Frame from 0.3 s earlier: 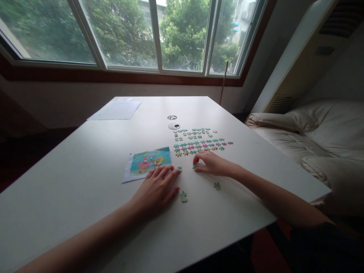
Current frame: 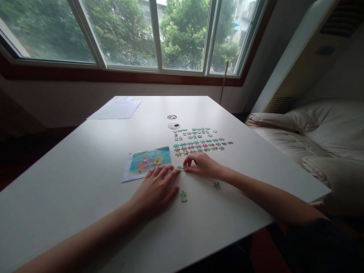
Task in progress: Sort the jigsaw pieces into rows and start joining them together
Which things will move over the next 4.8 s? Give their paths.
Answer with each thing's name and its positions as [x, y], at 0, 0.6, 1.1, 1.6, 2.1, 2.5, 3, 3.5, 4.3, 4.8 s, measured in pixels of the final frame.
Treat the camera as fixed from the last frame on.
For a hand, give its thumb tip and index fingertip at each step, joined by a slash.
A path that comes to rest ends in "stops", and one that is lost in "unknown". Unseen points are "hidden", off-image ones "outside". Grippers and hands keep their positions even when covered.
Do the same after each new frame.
right hand: [186, 170]/[185, 167] [184, 170]/[183, 169] [203, 162]/[202, 161] [210, 167]/[208, 162] [210, 167]/[208, 162] [210, 167]/[208, 162] [210, 167]/[208, 162] [205, 151]/[206, 150] [195, 141]/[195, 136] [194, 142]/[192, 140]

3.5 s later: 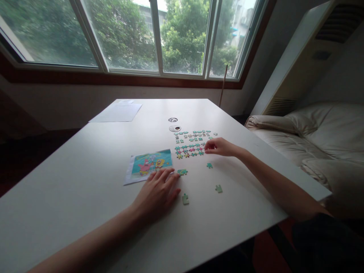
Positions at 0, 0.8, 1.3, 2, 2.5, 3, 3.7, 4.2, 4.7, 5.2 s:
green jigsaw piece: [196, 139] [196, 139] [193, 140] [197, 165] [198, 170] [191, 171] stops
left hand: [177, 188]/[180, 177] [176, 189]/[180, 177] [177, 188]/[181, 176] [177, 188]/[181, 177] [177, 188]/[181, 176] [177, 188]/[181, 176] [177, 188]/[181, 177] [177, 188]/[182, 177] [182, 196]/[186, 177] [181, 193]/[184, 175]
right hand: [206, 153]/[207, 153] [196, 143]/[196, 139] [195, 145]/[193, 143] [196, 167]/[196, 165] [202, 175]/[197, 169] [192, 176]/[190, 170] [190, 172]/[189, 170] [190, 173]/[189, 171] [213, 165]/[211, 161] [212, 169]/[210, 164]

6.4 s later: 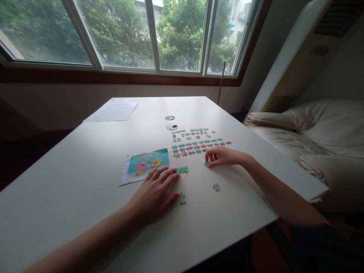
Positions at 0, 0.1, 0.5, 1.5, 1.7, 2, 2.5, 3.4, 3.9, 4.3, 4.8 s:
green jigsaw piece: [209, 136] [209, 136] [209, 136] [209, 135] [209, 136] [209, 135] [205, 134] [193, 166] [191, 166] stops
right hand: [210, 169]/[208, 164] [210, 168]/[208, 164] [210, 168]/[209, 164] [208, 138]/[208, 135] [208, 139]/[208, 137] [207, 139]/[208, 137] [206, 138]/[204, 134] [193, 166]/[190, 164] [193, 166]/[192, 164] [192, 165]/[191, 165] [196, 163]/[194, 163]

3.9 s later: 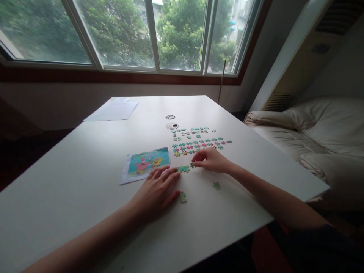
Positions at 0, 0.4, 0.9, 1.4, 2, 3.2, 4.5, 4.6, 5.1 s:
right hand: [194, 165]/[192, 163] [192, 164]/[191, 164] [197, 162]/[195, 162] [196, 166]/[195, 166] [195, 166]/[193, 166] [211, 163]/[209, 161] [176, 143]/[174, 139] [177, 144]/[174, 139] [178, 148]/[176, 146]

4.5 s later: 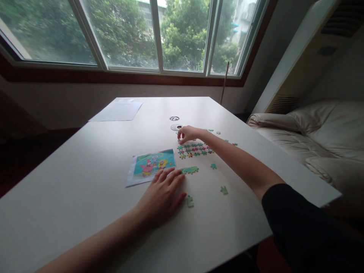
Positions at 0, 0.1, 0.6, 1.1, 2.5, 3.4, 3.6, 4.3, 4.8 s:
green jigsaw piece: [180, 142] [180, 142] [180, 146] [203, 166] [201, 166] stops
right hand: [181, 145]/[179, 140] [182, 145]/[179, 141] [184, 150]/[181, 148] [203, 166]/[202, 165] [203, 172]/[200, 166] [201, 170]/[200, 168] stops

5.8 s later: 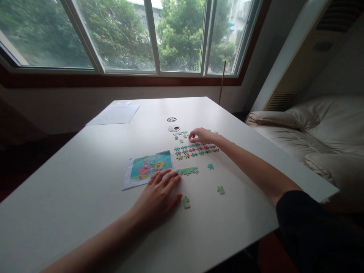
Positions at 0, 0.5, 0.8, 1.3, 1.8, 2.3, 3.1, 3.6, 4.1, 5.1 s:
green jigsaw piece: [191, 140] [191, 140] [191, 141] [203, 162] [205, 162] [203, 165] [199, 166] stops
right hand: [191, 142]/[189, 140] [193, 143]/[191, 140] [193, 143]/[192, 140] [205, 164]/[202, 163] [206, 162]/[204, 161] [203, 165]/[199, 163] [200, 166]/[195, 164] [202, 167]/[200, 165] [205, 168]/[202, 167] [204, 170]/[202, 166]

